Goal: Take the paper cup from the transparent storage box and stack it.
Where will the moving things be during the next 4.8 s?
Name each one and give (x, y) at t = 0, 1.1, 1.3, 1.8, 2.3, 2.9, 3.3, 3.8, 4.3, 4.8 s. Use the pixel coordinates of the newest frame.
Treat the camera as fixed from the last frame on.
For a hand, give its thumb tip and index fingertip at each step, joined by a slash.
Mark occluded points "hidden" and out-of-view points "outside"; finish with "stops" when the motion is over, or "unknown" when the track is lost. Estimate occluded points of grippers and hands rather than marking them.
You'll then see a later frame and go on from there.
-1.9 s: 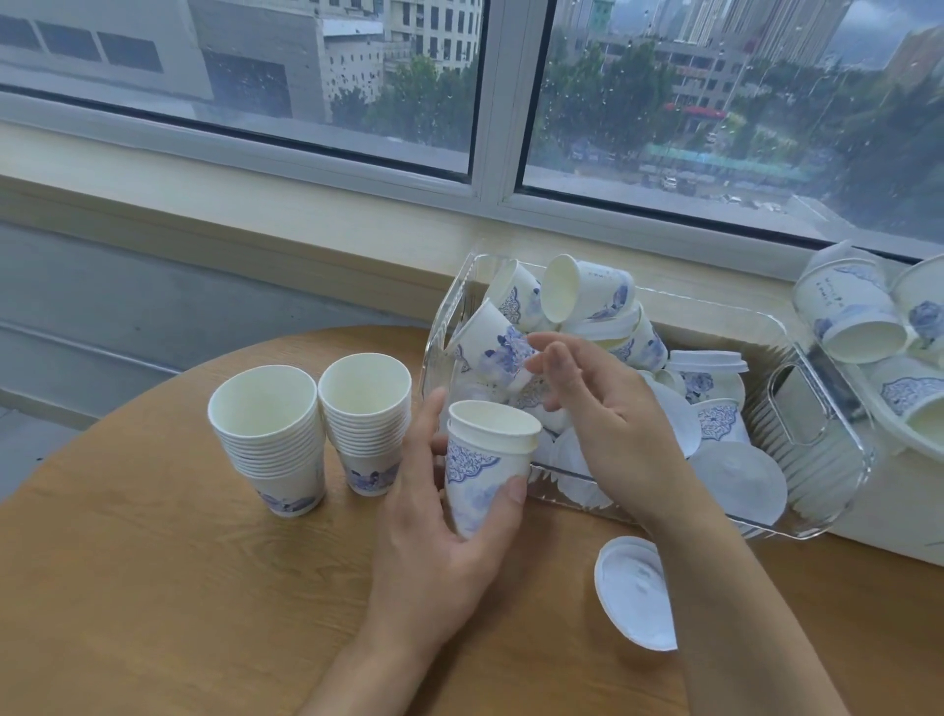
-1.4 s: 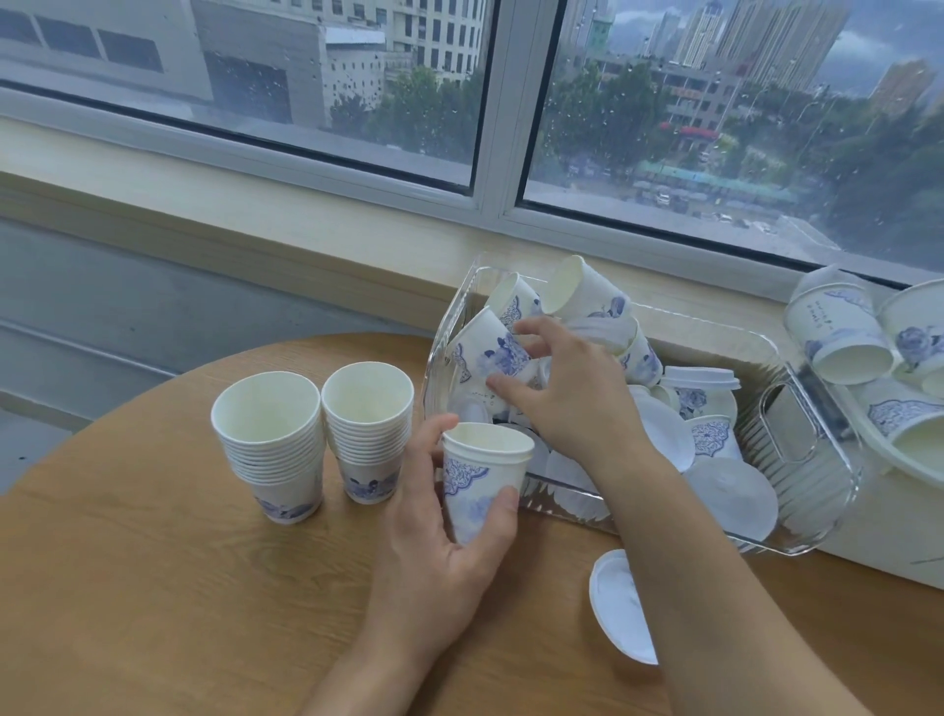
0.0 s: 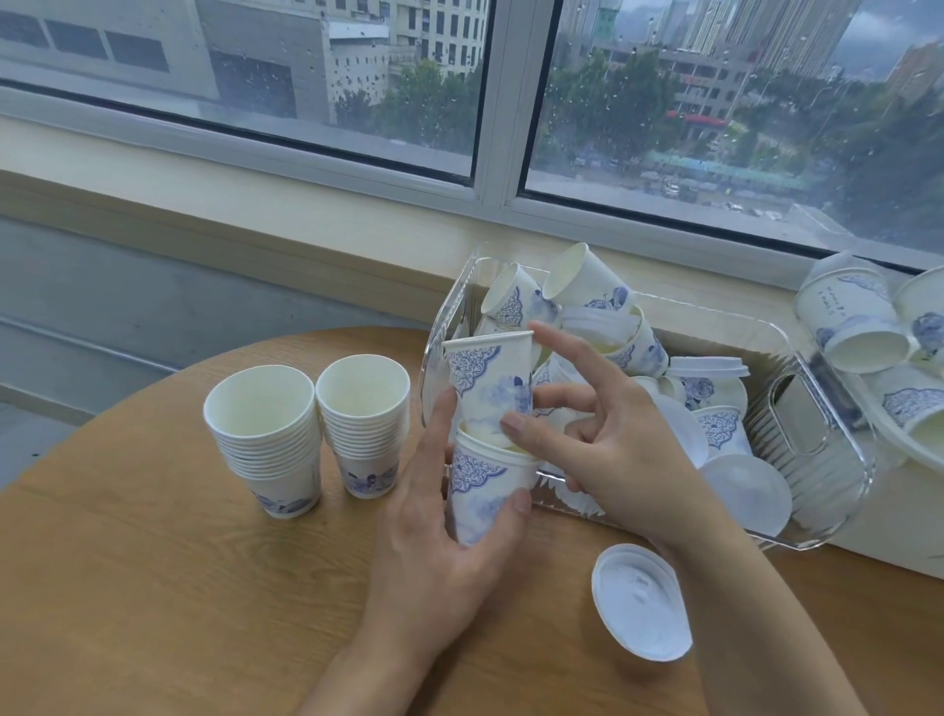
paper cup that becomes a nested stack: (487, 490) (488, 472) (485, 471) (486, 470) (489, 469) (494, 480) (492, 473) (490, 482) (489, 468) (489, 469)
blue-patterned paper cup: (491, 384) (500, 423) (494, 422) (489, 416) (485, 416) hidden hidden hidden hidden hidden
blue-patterned paper cup: (588, 281) (588, 281) (588, 281) (583, 280) (588, 251) (517, 390) (500, 408) (500, 421) (482, 413) (480, 413)
left hand: (521, 496)/(449, 389) (508, 483)/(461, 400) (501, 479)/(449, 397) (508, 488)/(444, 394) (516, 491)/(449, 396) (519, 494)/(459, 396) (515, 493)/(455, 396) (518, 496)/(466, 402) (518, 495)/(446, 398) (519, 495)/(446, 397)
right hand: (511, 420)/(530, 321) (539, 409)/(532, 415) (538, 408)/(532, 412) (567, 296)/(605, 222) (592, 239)/(643, 186) (527, 398)/(514, 349) (523, 408)/(497, 397) (521, 425)/(494, 408) (574, 263)/(586, 243) (507, 324)/(528, 272)

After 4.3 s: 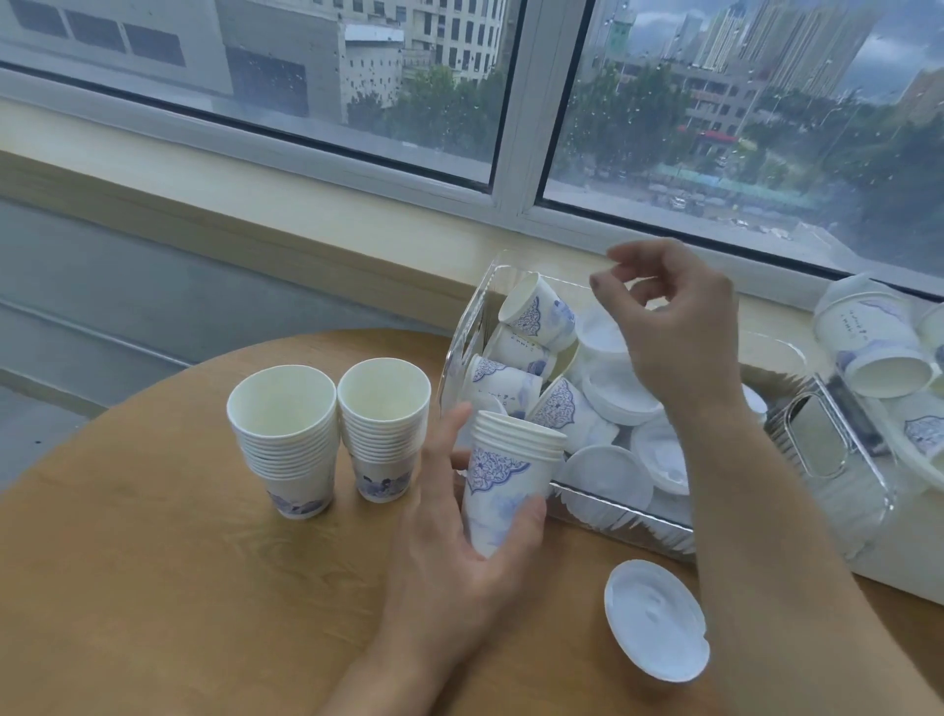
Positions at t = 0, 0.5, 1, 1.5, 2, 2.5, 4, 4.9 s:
blue-patterned paper cup: (537, 312) (531, 306) (555, 282) (573, 375) (583, 378) (531, 413) (522, 424) hidden
blue-patterned paper cup: (503, 385) (503, 385) (503, 385) (503, 385) (503, 385) (503, 385) (503, 382) (530, 376)
left hand: (538, 506)/(467, 406) (539, 506)/(468, 405) (541, 507)/(471, 407) (543, 507)/(472, 407) (544, 511)/(476, 409) (546, 512)/(482, 410) (546, 509)/(478, 402) (550, 515)/(492, 407)
right hand: (599, 275)/(611, 256) (525, 333)/(546, 282) (531, 295)/(578, 254) (576, 389)/(589, 326) (564, 397)/(600, 336) (546, 424)/(540, 389) (503, 403)/(499, 363) (541, 413)/(572, 321)

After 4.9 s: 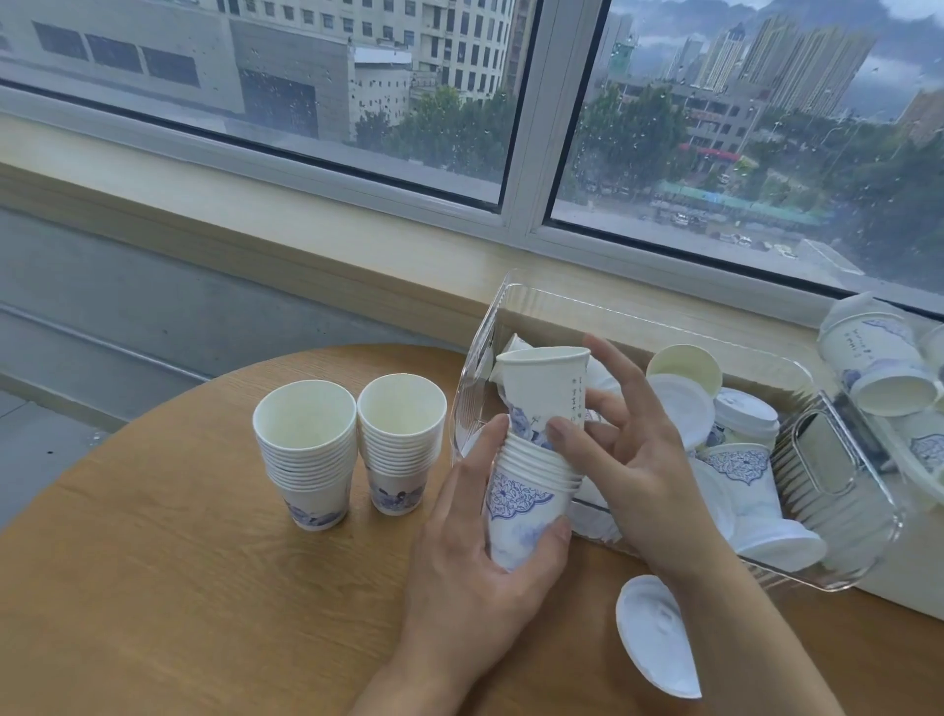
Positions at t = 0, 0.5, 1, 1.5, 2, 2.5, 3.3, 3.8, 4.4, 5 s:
paper cup that becomes a nested stack: (527, 502) (528, 501) (506, 490) (518, 495) (516, 490) (519, 494) (545, 510) (542, 507) (560, 511) (562, 509)
blue-patterned paper cup: (543, 393) (544, 405) (519, 434) (527, 440) (522, 434) hidden hidden hidden hidden hidden
blue-patterned paper cup: (513, 350) (513, 350) (513, 350) (518, 364) (508, 363) (554, 370) (577, 428) (569, 441) (601, 457) (613, 456)
blue-patterned paper cup: (684, 369) (684, 369) (684, 369) (684, 369) (684, 369) (684, 369) (684, 369) (684, 369) (690, 369) (715, 357)
left hand: (563, 529)/(506, 423) (564, 529)/(507, 416) (535, 506)/(472, 406) (551, 524)/(490, 419) (552, 523)/(483, 417) (555, 519)/(493, 421) (573, 539)/(514, 425) (574, 541)/(509, 419) (587, 558)/(535, 435) (592, 563)/(545, 439)
right hand: (555, 429)/(584, 339) (573, 433)/(584, 360) (569, 466)/(551, 437) (513, 375)/(513, 320) (500, 382)/(512, 336) (554, 356)/(590, 312) (592, 418)/(566, 399) (577, 451)/(545, 424) (702, 387)/(697, 357) (704, 386)/(748, 353)

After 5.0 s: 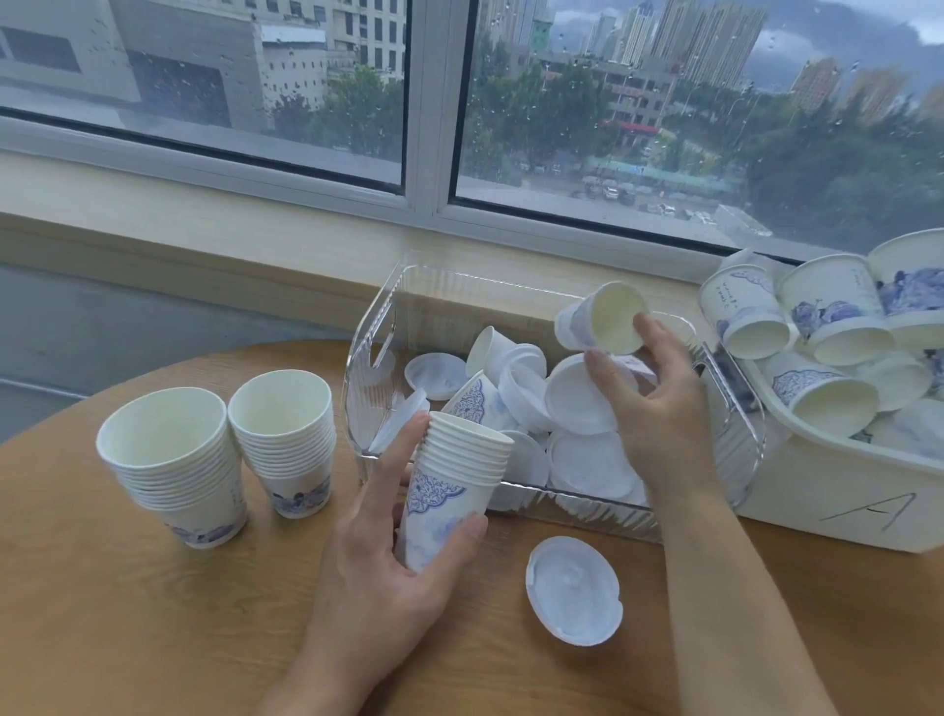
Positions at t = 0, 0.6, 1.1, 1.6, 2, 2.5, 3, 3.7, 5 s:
paper cup that becomes a nested stack: (451, 487) (451, 490) (449, 490) (450, 486) (433, 490) (418, 474) (428, 475) (432, 478) (422, 466)
blue-patterned paper cup: (602, 320) (503, 364) (494, 373) (466, 416) (447, 424) (431, 408) (442, 410) hidden hidden
blue-patterned paper cup: (476, 402) (476, 402) (476, 402) (476, 402) (476, 402) (466, 388) (472, 350) (463, 391) (438, 400)
left hand: (483, 535)/(431, 419) (480, 532)/(424, 419) (475, 530)/(416, 415) (476, 531)/(415, 416) (455, 529)/(400, 410) (446, 510)/(384, 406) (457, 509)/(389, 407) (462, 511)/(399, 407) (459, 513)/(389, 407)
right hand: (589, 349)/(631, 313) (540, 362)/(532, 332) (545, 358)/(516, 387) (487, 404)/(481, 393) (476, 404)/(481, 375) (442, 401)/(452, 354) (461, 347)/(483, 301) (462, 418)/(452, 382) (449, 378)/(467, 319)

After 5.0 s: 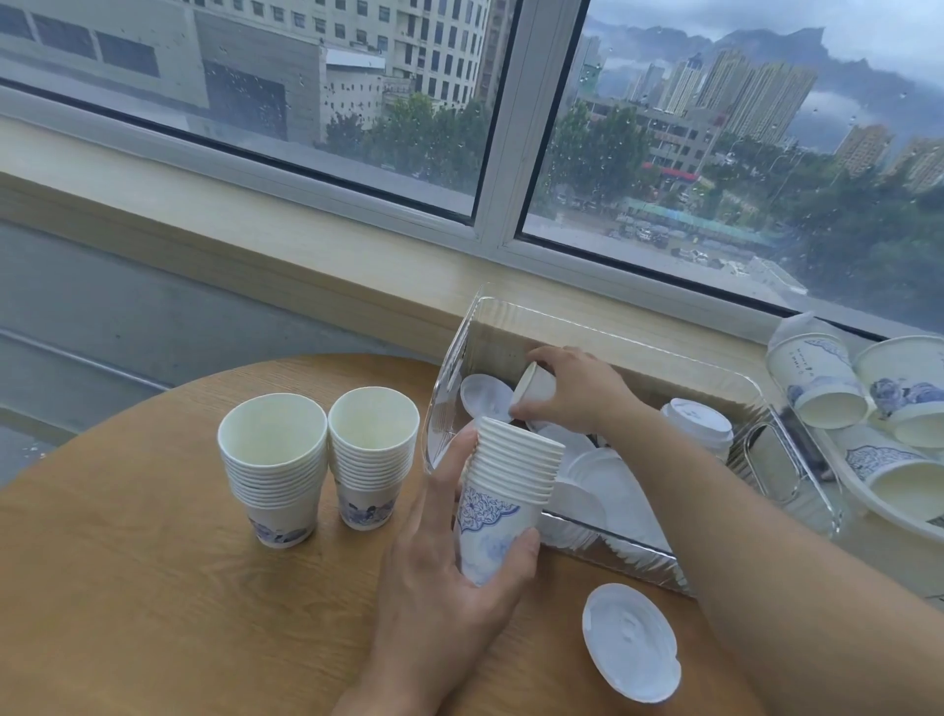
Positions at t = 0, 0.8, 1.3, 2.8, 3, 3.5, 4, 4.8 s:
paper cup that becomes a nested stack: (504, 497) (500, 499) (511, 497) (449, 524) (426, 510) (408, 490) stops
blue-patterned paper cup: (535, 388) (533, 384) (531, 419) hidden hidden hidden hidden hidden
left hand: (536, 548)/(478, 436) (532, 542)/(473, 434) (534, 540)/(472, 436) (313, 512)/(197, 447) (332, 514)/(236, 436) (325, 515)/(252, 452) (331, 521)/(258, 454) (476, 549)/(407, 429)
right hand: (509, 409)/(529, 353) (546, 375)/(540, 344) (556, 409)/(527, 413) (405, 597)/(451, 519) (384, 581)/(428, 515) (368, 557)/(406, 534) (370, 558)/(403, 533) (641, 571)/(651, 515)

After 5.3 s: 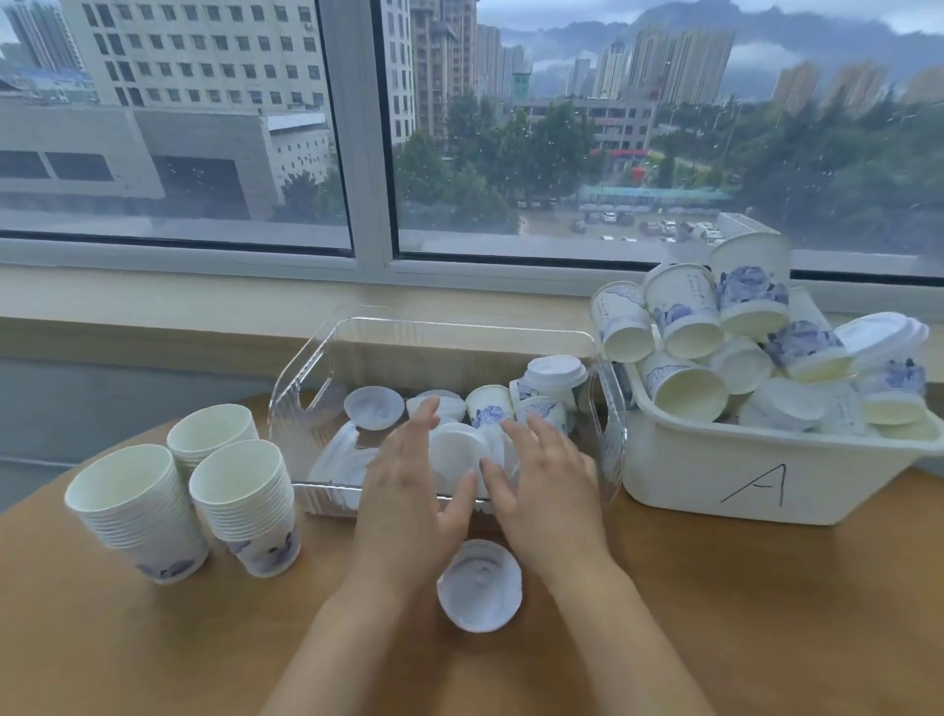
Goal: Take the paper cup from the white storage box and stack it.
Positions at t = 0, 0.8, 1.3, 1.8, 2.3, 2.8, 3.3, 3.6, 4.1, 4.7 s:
small blue-patterned paper cup: (541, 413) (493, 402) (469, 393) (424, 367) (424, 384) (429, 393) stops
small paper cup with blue flower: hidden hidden hidden (540, 402) (540, 402) (521, 405) (503, 401) (493, 375) (470, 380) (459, 378)
left hand: (471, 473)/(436, 402) (452, 434)/(443, 397) (453, 421)/(447, 383) (425, 386)/(410, 371) (437, 408)/(397, 381) (436, 426)/(416, 374) (438, 431)/(420, 377) (435, 435)/(415, 375) (432, 441)/(425, 381) (432, 435)/(419, 376)
right hand: (488, 452)/(501, 418) (481, 418)/(508, 379) (478, 410)/(471, 367) (482, 413)/(459, 408) (487, 403)/(464, 398) (535, 391)/(523, 375) (506, 413)/(495, 380) (515, 387)/(511, 369) (505, 397)/(488, 385) (486, 387)/(473, 354)

